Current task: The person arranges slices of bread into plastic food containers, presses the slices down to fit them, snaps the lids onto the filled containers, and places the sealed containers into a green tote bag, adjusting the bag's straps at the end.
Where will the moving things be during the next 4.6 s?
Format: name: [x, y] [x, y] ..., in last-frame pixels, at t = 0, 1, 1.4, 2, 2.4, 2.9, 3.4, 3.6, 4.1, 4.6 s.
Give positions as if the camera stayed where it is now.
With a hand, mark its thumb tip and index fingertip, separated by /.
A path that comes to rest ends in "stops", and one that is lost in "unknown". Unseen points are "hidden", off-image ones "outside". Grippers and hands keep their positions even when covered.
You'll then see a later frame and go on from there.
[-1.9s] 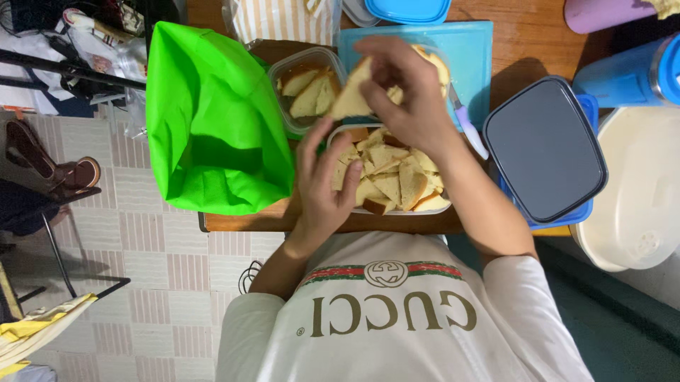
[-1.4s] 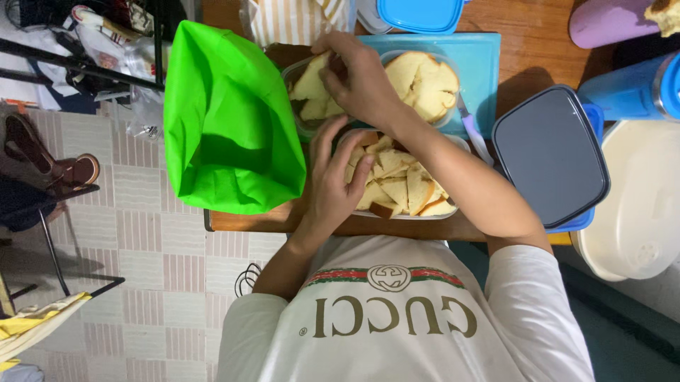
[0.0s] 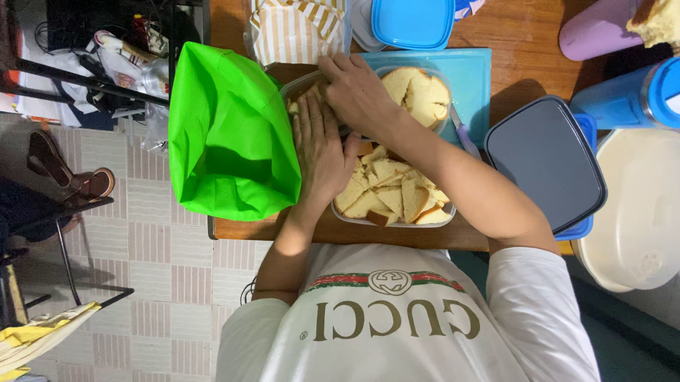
small bread piece: hidden [379, 173] [379, 169] [320, 127] [312, 126] [317, 125] stops
left hand: [357, 131]/[321, 95] [383, 190]/[378, 160] [383, 180]/[376, 153] [367, 193]/[363, 182] [358, 184]/[356, 170] [350, 168]/[325, 127] [353, 151]/[331, 120] [356, 151]/[333, 117] [388, 180]/[382, 150] [390, 184]/[386, 155]
right hand: [333, 98]/[333, 90] [395, 191]/[392, 165] [394, 183]/[393, 168] [340, 137]/[337, 128] [331, 135]/[327, 127] [350, 148]/[329, 125] [417, 166]/[406, 144] [425, 177]/[420, 158] [411, 204]/[408, 184] [411, 203]/[408, 183]

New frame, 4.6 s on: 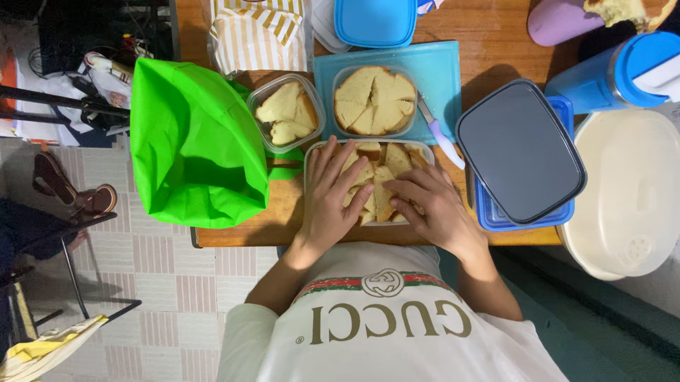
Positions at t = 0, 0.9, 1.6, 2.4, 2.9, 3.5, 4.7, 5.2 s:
narrow bread wedge: [384, 191] [384, 191] [383, 171] [303, 110] [305, 113] [302, 120] [309, 107] [309, 107]
left hand: [371, 186]/[365, 158] [373, 198]/[370, 171] [345, 176]/[333, 149] [341, 162]/[300, 126] [347, 155]/[311, 117] [342, 160]/[310, 126] [328, 142]/[307, 118] [315, 158]/[306, 115]
right hand: [393, 204]/[388, 184] [387, 210]/[395, 177] [397, 181]/[394, 147] [311, 124]/[313, 90] [334, 123]/[313, 101] [332, 123]/[317, 112] [383, 199]/[371, 185] [379, 170]/[366, 155]

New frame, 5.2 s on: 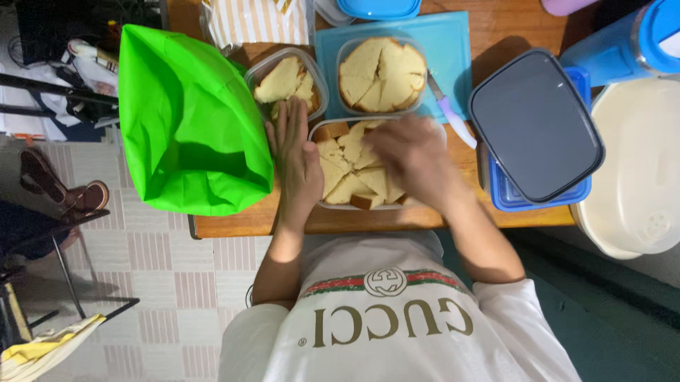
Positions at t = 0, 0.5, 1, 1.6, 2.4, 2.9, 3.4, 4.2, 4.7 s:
bread piece with brown crust: [376, 132] [376, 132] [372, 111] [273, 85] hidden hidden hidden [274, 99] [274, 99]
left hand: [313, 143]/[302, 99] [316, 145]/[307, 101] [330, 136]/[311, 104] [337, 139]/[314, 110] [337, 137]/[327, 121] [337, 136]/[326, 119] [337, 133]/[324, 116] [330, 132]/[319, 108] [362, 108]/[361, 100]
right hand: [380, 155]/[366, 138] [387, 142]/[379, 121] [383, 127]/[380, 105] [281, 92]/[275, 75] [275, 93]/[265, 81] [282, 100]/[277, 92] [287, 98]/[279, 93] [355, 125]/[340, 103] [393, 133]/[389, 122]

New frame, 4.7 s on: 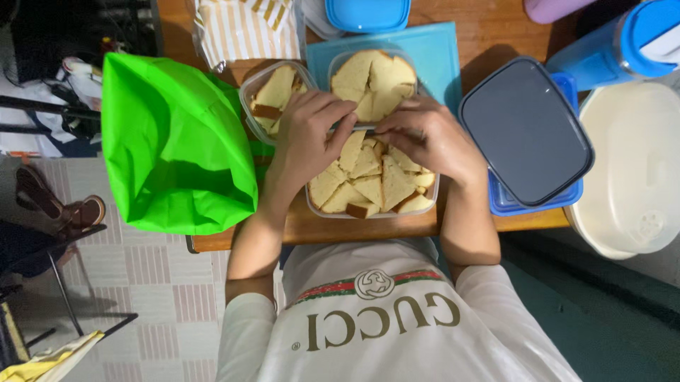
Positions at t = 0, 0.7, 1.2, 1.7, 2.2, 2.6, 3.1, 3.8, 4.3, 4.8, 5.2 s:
small pale bread piece: [367, 162] [370, 164] [373, 163] [372, 149] [367, 128] [298, 107] [268, 93] [264, 91] [260, 87] stops
left hand: [353, 115]/[352, 108] [342, 107]/[341, 101] [349, 113]/[347, 108] [340, 107]/[308, 85] [336, 104]/[321, 84] [381, 160]/[379, 151] [356, 135]/[355, 131] [362, 137]/[360, 133] [350, 128]/[350, 126] [342, 111]/[341, 109] [324, 97]/[317, 79]
right hand: [386, 140]/[381, 128] [386, 174]/[376, 156] [385, 169]/[380, 153] [387, 153]/[379, 144] [388, 124]/[380, 115] [321, 102]/[313, 89] [283, 87]/[281, 80] [273, 107]/[274, 97] [337, 95]/[310, 76] [373, 160]/[360, 143] [371, 168]/[365, 144]

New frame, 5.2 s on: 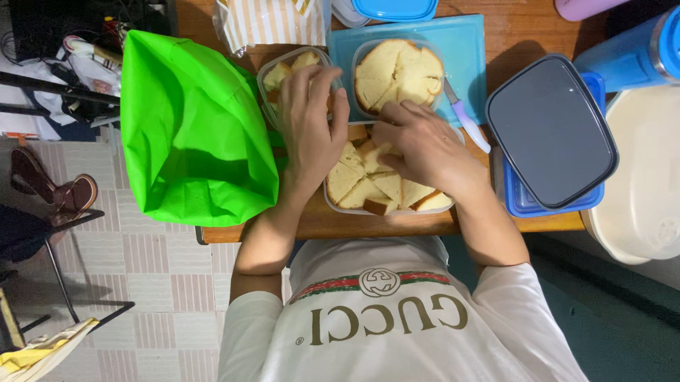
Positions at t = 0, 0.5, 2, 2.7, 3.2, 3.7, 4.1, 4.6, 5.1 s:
small crust-edged bread wedge: hidden [386, 144] [375, 127] [322, 95] [324, 87] [316, 84] stops
left hand: [340, 90]/[335, 70] [329, 86]/[318, 64] [309, 88]/[305, 51] [305, 93]/[300, 52] [316, 99]/[309, 69] [344, 118]/[317, 86] [347, 122]/[315, 92] [337, 112]/[310, 86] [336, 118]/[311, 91]
right hand: [385, 165]/[380, 140] [396, 156]/[395, 133] [385, 132]/[382, 108] [332, 85]/[323, 74] [346, 84]/[335, 79] [347, 107]/[323, 85] [343, 117]/[323, 95] [344, 106]/[317, 78] [335, 103]/[317, 92]

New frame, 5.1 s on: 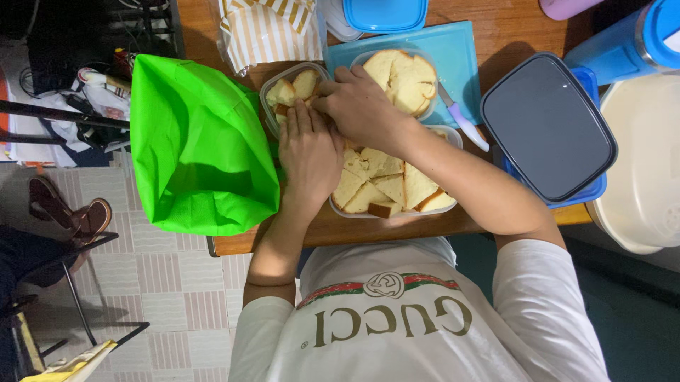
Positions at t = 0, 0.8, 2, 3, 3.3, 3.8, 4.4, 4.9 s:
small triangular bread piece: hidden hidden hidden hidden hidden [355, 136] [359, 138] [343, 111]
left hand: [336, 130]/[310, 106] [329, 119]/[311, 108] [305, 104]/[299, 78] [315, 104]/[306, 79] [316, 105]/[306, 81] [315, 107]/[305, 81] [320, 105]/[306, 80] [316, 101]/[303, 75]
right hand: [333, 116]/[316, 107] [380, 110]/[346, 88] [357, 146]/[347, 132] [362, 145]/[329, 136] [356, 148]/[341, 134] [364, 143]/[360, 129] [363, 143]/[363, 127] [351, 107]/[349, 92]

